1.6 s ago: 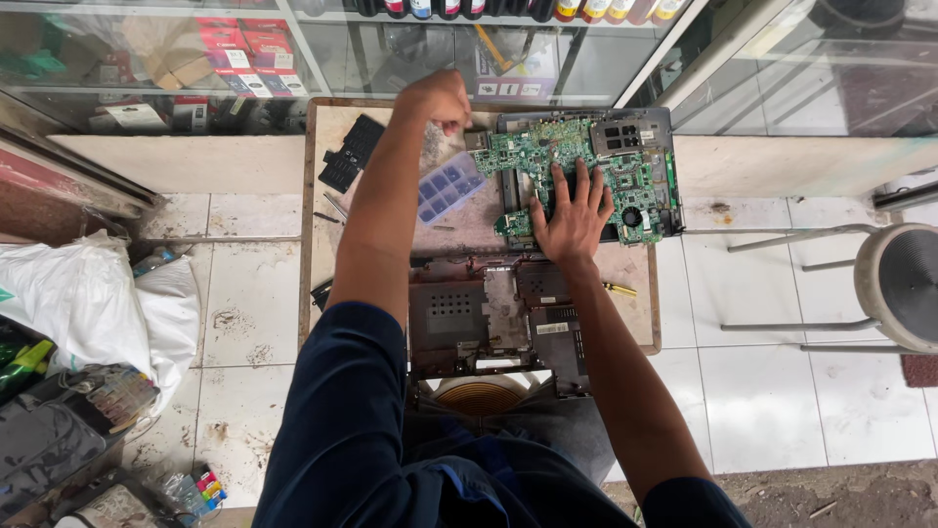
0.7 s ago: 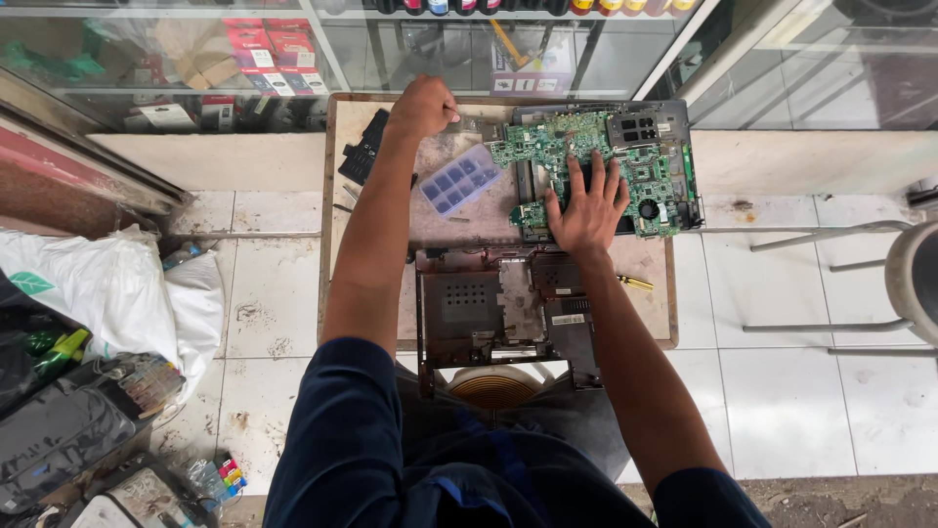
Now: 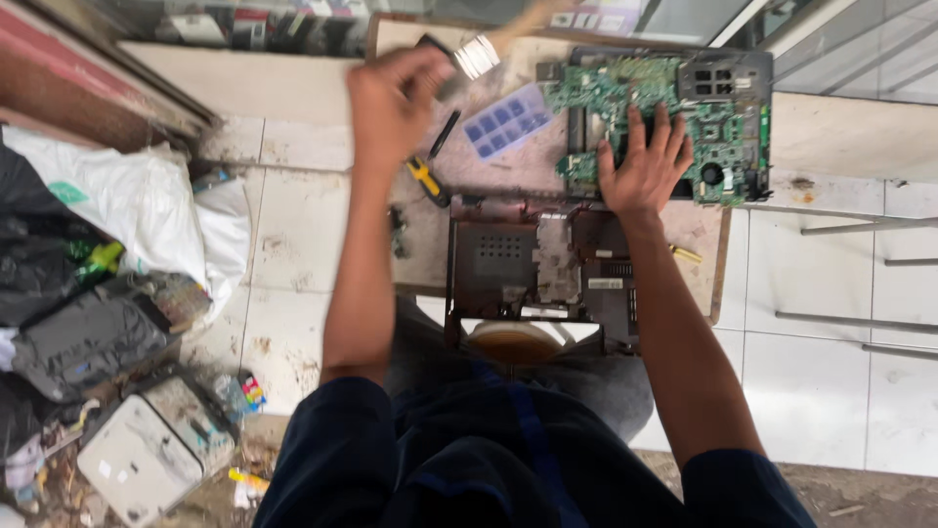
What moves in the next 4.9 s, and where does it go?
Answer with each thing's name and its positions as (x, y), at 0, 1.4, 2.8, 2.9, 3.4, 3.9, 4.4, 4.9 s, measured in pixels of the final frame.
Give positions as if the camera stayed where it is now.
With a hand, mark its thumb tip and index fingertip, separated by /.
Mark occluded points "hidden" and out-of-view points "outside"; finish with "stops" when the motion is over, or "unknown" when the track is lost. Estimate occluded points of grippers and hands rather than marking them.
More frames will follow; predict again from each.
wooden-handled paintbrush: (491, 47) (526, 234) (482, 227) (494, 222) (482, 219) (665, 234) (611, 242) (638, 237)
left hand: (445, 63)/(451, 66) (545, 305)/(534, 241) (509, 323)/(514, 256) (510, 324)/(515, 255) (506, 321)/(517, 254) (509, 317)/(522, 248) stops
right hand: (602, 138)/(633, 104) (542, 227)/(533, 224) (484, 220)/(473, 220) (502, 217)/(489, 215) (490, 203)/(474, 218) (687, 222)/(668, 229) (630, 243)/(609, 243) (653, 241)/(631, 238)

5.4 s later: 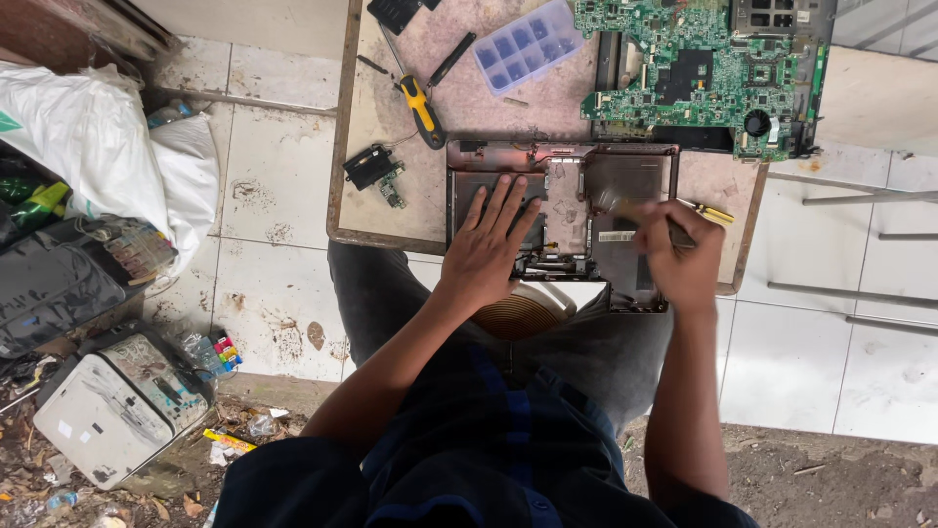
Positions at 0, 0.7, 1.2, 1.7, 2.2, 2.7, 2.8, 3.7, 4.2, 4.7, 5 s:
wooden-handled paintbrush: (642, 216) (676, 205) (709, 177) (679, 165) (631, 180) (673, 206) (681, 203) (588, 247) (545, 249) (546, 226) (563, 238)
left hand: (511, 279)/(540, 202) (518, 279)/(541, 202) (519, 281)/(540, 200) (520, 279)/(541, 200) (512, 280)/(541, 202) (520, 282)/(540, 201) (524, 285)/(541, 201) (522, 205)/(528, 201) (521, 193)/(522, 197) (493, 188)/(524, 188) (508, 191)/(525, 194)
right hand: (655, 207)/(634, 220) (711, 207)/(672, 216) (741, 148)/(711, 164) (701, 143)/(678, 162) (654, 168)/(636, 182) (694, 188)/(669, 204) (697, 191)/(674, 202) (584, 225)/(576, 247) (553, 222)/(546, 255) (569, 208)/(553, 222) (579, 215)/(565, 241)

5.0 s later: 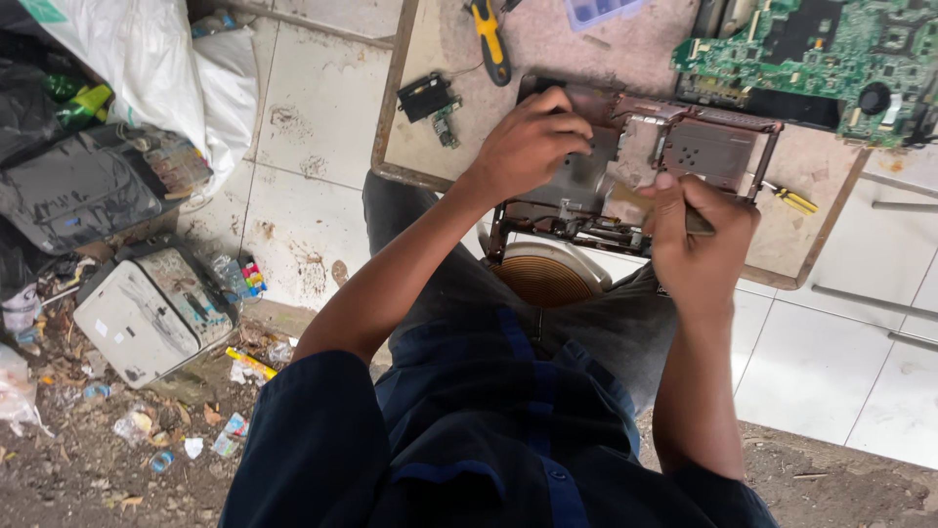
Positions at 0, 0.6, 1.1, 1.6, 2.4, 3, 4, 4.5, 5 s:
wooden-handled paintbrush: (636, 198) (646, 194) (653, 200) (659, 193) (602, 225) (639, 183) (581, 228) (593, 221) (548, 269)
left hand: (572, 143)/(591, 148) (572, 140)/(586, 148) (579, 148)/(588, 150) (573, 142)/(592, 149) (562, 135)/(591, 150) (549, 130)/(588, 134) (543, 127)/(582, 123) (574, 132)/(583, 139) (575, 134)/(582, 144)
right hand: (662, 174)/(637, 202) (678, 187)/(649, 204) (689, 179)/(658, 195) (690, 179)/(659, 207) (629, 198)/(609, 206) (668, 185)/(643, 188) (593, 227)/(581, 232) (603, 205)/(601, 227) (530, 258)/(547, 281)

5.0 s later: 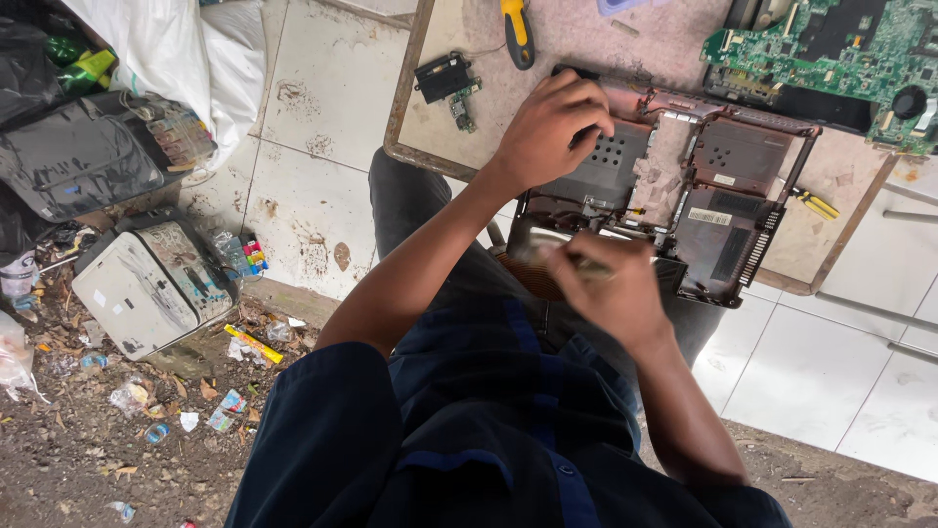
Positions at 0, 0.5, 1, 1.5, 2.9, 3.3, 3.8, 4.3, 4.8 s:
wooden-handled paintbrush: (563, 261) (592, 233) (570, 231) (633, 232) (663, 195) (686, 175) (698, 142) (756, 163) (735, 208)
left hand: (596, 123)/(603, 134) (582, 121)/(602, 136) (576, 119)/(603, 137) (574, 118)/(602, 137) (581, 122)/(618, 122) (562, 121)/(619, 98) (575, 127)/(592, 144) (590, 128)/(602, 143) (593, 131)/(599, 147)
right hand: (544, 248)/(561, 273) (603, 224)/(603, 249) (584, 225)/(587, 247) (644, 212)/(647, 244) (681, 182)/(676, 191) (701, 163)/(698, 167) (717, 144)/(707, 146) (772, 177)/(762, 194) (753, 218)/(756, 227)

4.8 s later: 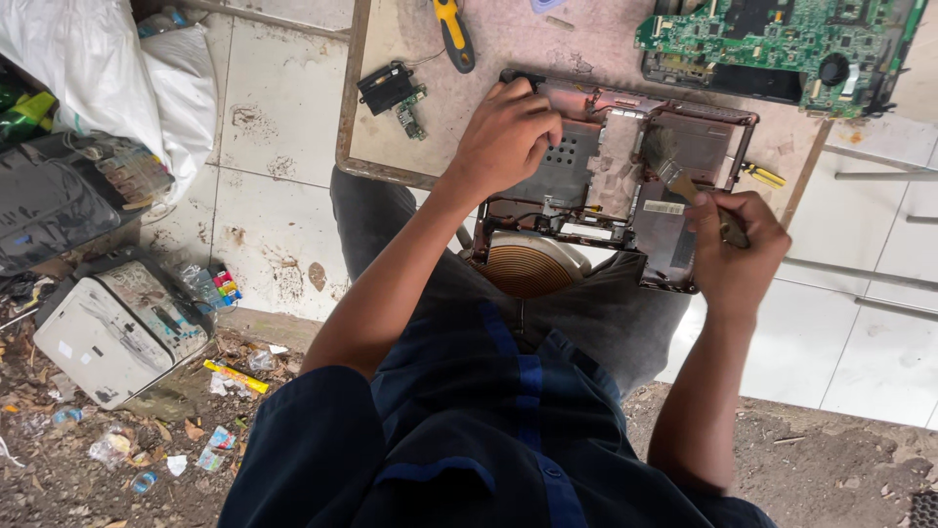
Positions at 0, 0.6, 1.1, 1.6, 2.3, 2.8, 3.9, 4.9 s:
wooden-handled paintbrush: (686, 188) (687, 188) (701, 180) (724, 206) (713, 251) (713, 223) (718, 244) (716, 252)
left hand: (542, 127)/(550, 142) (614, 180)/(634, 143) (622, 181)/(639, 145) (620, 181)/(639, 145) (629, 185)/(634, 138) (630, 191)/(633, 141) (626, 191)/(633, 137) (627, 181)/(630, 131)
right hand: (704, 196)/(708, 205) (705, 202)/(698, 208) (716, 189)/(715, 192) (748, 197)/(741, 208) (726, 237)/(719, 269) (742, 212)/(724, 223) (735, 223)/(722, 232) (768, 236)/(741, 256)

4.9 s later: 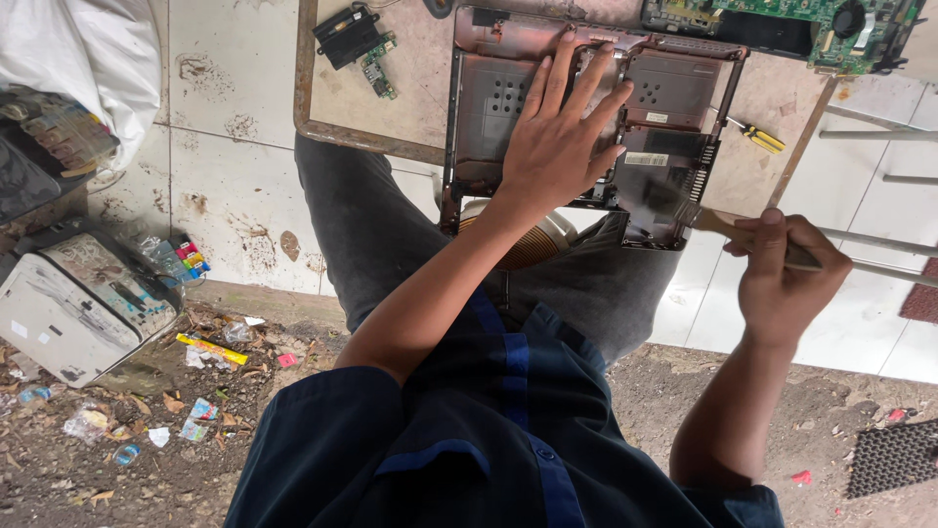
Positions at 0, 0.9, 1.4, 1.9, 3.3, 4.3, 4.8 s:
wooden-handled paintbrush: (718, 224) (708, 223) (725, 221) (712, 234) (648, 205) (671, 197) (612, 186)
dark laptop bottom casing: (592, 129) (598, 134) (602, 135) (599, 138) (603, 131) (609, 125) (608, 118)
left hand: (625, 144)/(631, 87) (627, 159)/(637, 103) (628, 161)/(639, 105) (631, 165)/(643, 111) (596, 121)/(632, 93) (570, 127)/(622, 99) (518, 122)/(578, 110)
right hand: (775, 208)/(743, 228) (747, 177)/(723, 203) (762, 165)/(739, 198) (720, 187)/(707, 222) (666, 178)/(678, 221) (714, 164)/(679, 184) (626, 158)/(632, 205)

